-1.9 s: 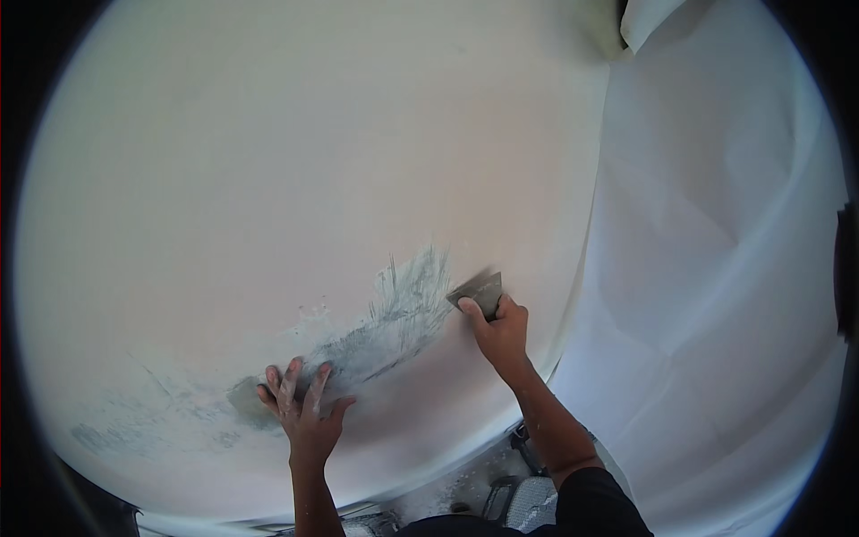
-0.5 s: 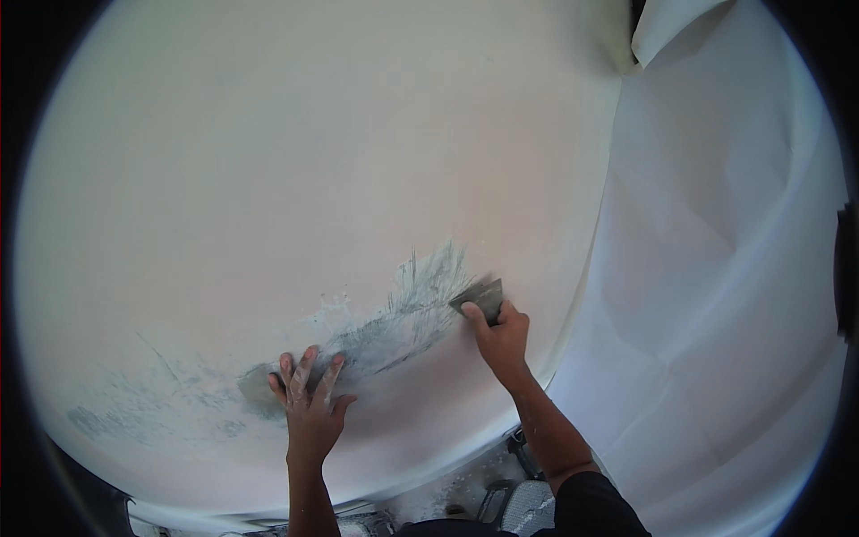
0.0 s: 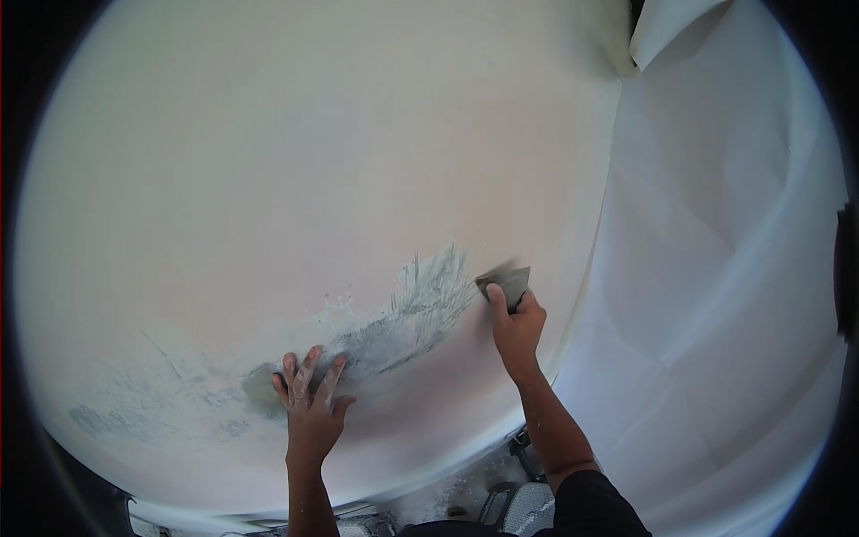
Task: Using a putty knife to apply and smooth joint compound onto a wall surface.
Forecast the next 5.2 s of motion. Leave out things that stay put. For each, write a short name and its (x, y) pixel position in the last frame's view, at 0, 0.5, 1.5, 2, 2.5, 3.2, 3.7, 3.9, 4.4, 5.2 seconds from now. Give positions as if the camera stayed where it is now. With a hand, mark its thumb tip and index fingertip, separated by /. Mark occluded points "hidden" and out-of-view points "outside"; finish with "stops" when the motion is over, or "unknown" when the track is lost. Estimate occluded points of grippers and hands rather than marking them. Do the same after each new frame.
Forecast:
grey metal putty knife: (507, 286) (501, 290) (483, 311) (460, 367) (425, 463) (377, 495) (443, 408) (489, 329) (462, 347) (477, 345)
right hand: (490, 287)/(499, 296) (477, 299)/(488, 308) (475, 311)/(490, 320) (441, 376)/(459, 376) (415, 474)/(426, 472) (374, 506)/(382, 504) (434, 415)/(441, 417) (467, 338)/(469, 347) (446, 348)/(452, 351) (457, 348)/(461, 355)

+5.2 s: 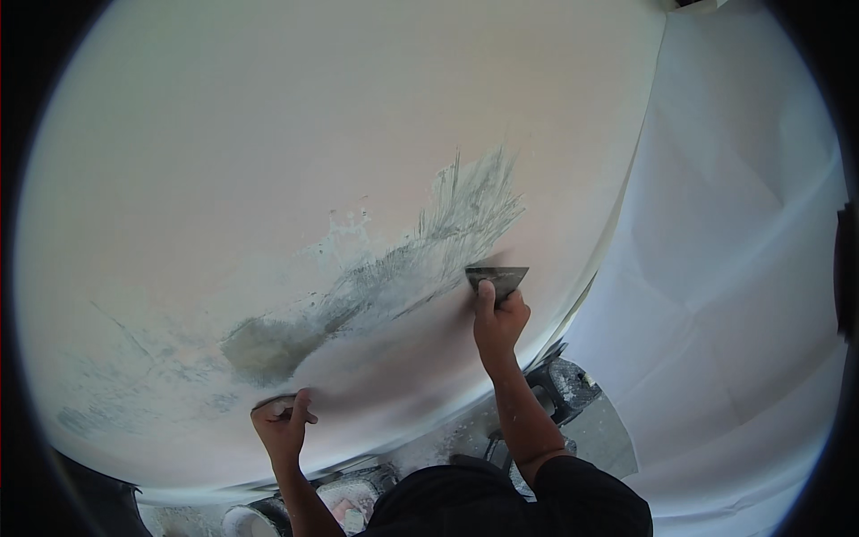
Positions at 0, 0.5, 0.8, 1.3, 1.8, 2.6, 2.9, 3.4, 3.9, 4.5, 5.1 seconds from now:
grey metal putty knife: (499, 282) (480, 291) (465, 303) (468, 294) (448, 314) (438, 328) (452, 319) (417, 339) (403, 345) (413, 341) (388, 353)
left hand: (303, 393)/(307, 405) (303, 394)/(307, 408) (306, 396)/(309, 409) (306, 394)/(309, 409) (308, 397)/(310, 409) (279, 417)/(280, 426) stops
right hand: (477, 286)/(480, 294) (462, 293)/(466, 304) (451, 305)/(460, 318) (456, 295)/(465, 308) (432, 317)/(442, 324) (414, 331)/(423, 340) (428, 321)/(432, 334) (398, 341)/(408, 355) (395, 344)/(408, 356) (402, 339)/(411, 351) (387, 353)/(402, 358)

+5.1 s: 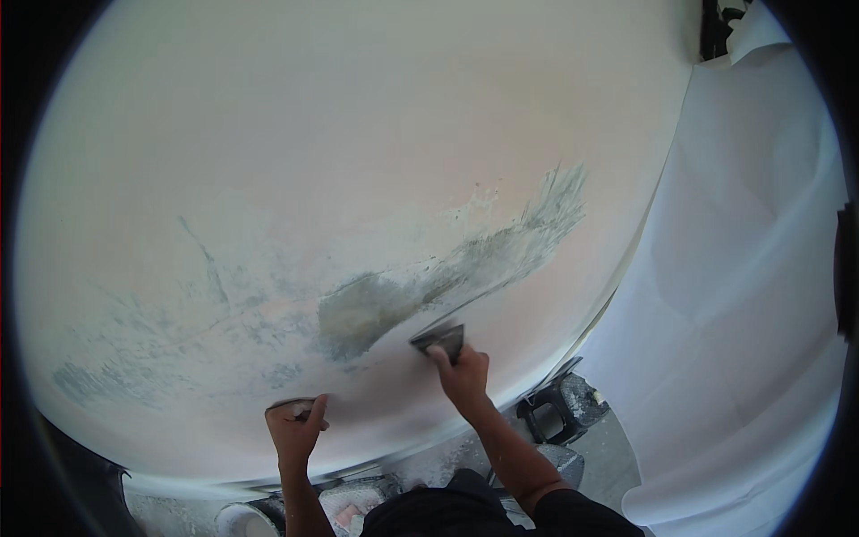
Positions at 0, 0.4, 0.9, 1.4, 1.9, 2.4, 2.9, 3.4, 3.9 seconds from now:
grey metal putty knife: (443, 341) (488, 314) (458, 325) (458, 329) (429, 346) (435, 341) (472, 321) (488, 309) (440, 334)
right hand: (444, 339)/(454, 347) (461, 323)/(463, 337) (437, 336)/(445, 335) (452, 326)/(459, 334) (440, 333)/(449, 341) (425, 346)/(435, 347) (445, 332)/(451, 335) (444, 329)/(451, 336) (439, 333)/(445, 342)

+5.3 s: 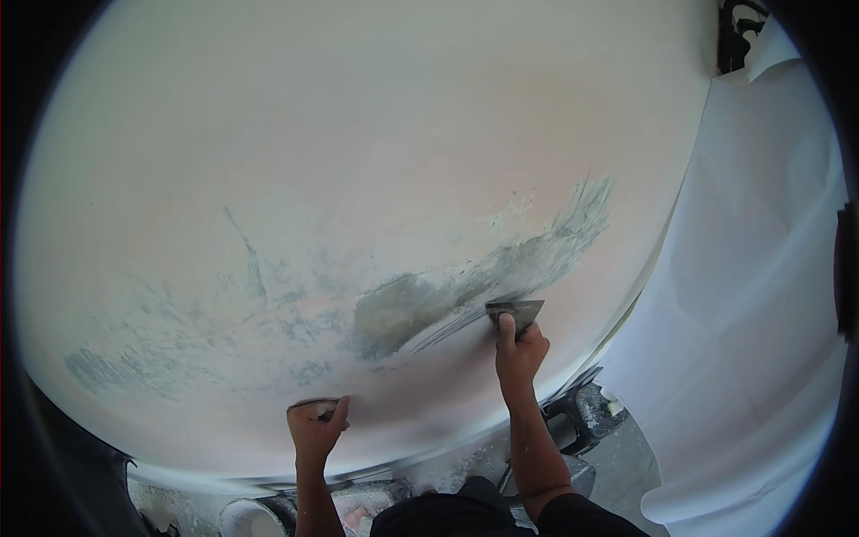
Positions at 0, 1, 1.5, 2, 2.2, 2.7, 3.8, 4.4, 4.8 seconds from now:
grey metal putty knife: (517, 314) (483, 328) (447, 348) (442, 354) (493, 323) (507, 318) (501, 324) (444, 351) (492, 329)
right hand: (483, 323)/(484, 334) (460, 337)/(468, 345) (444, 350)/(456, 355) (444, 350)/(458, 352) (467, 334)/(476, 343) (475, 328)/(481, 339) (470, 332)/(477, 347) (452, 346)/(465, 355) (466, 338)/(471, 343)

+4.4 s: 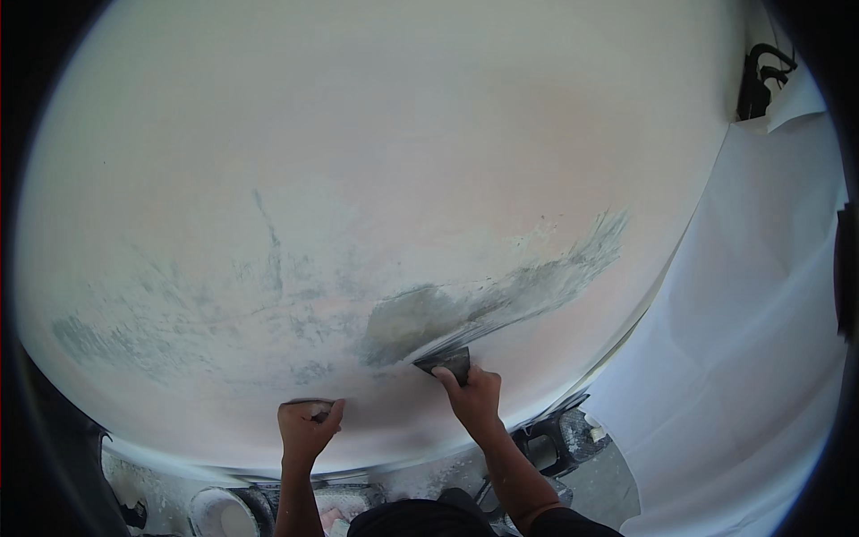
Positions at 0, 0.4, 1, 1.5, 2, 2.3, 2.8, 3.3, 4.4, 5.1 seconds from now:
grey metal putty knife: (447, 362) (496, 346) (465, 359) (449, 362) (449, 362) (452, 364) (462, 358) (469, 354) (476, 361) (437, 372)
right hand: (455, 359)/(467, 369) (470, 352)/(475, 357) (465, 351)/(473, 358) (452, 358)/(466, 357) (459, 356)/(467, 360) (450, 362)/(458, 364) (443, 364)/(454, 366) (447, 358)/(451, 367) (456, 361)/(453, 371) (426, 375)/(428, 379)

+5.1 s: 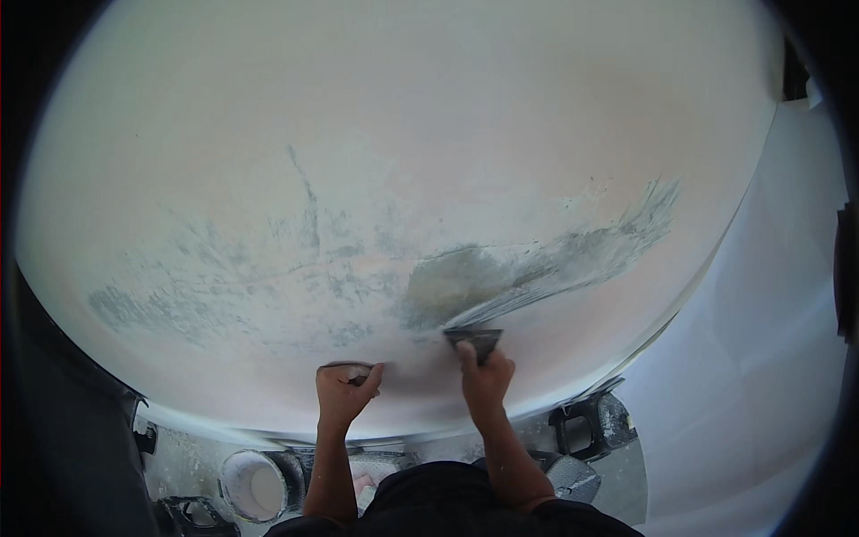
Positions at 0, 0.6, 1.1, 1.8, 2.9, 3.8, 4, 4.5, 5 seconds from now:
grey metal putty knife: (476, 342) (458, 351) (472, 347) (494, 335) (499, 338) (494, 340) (496, 342) (476, 351) (503, 343)
right hand: (465, 345)/(467, 349) (459, 351)/(464, 352) (474, 343)/(480, 348) (480, 338)/(488, 350) (498, 330)/(502, 338) (496, 338)/(503, 345) (484, 343)/(491, 348) (480, 348)/(490, 352) (495, 340)/(499, 346)

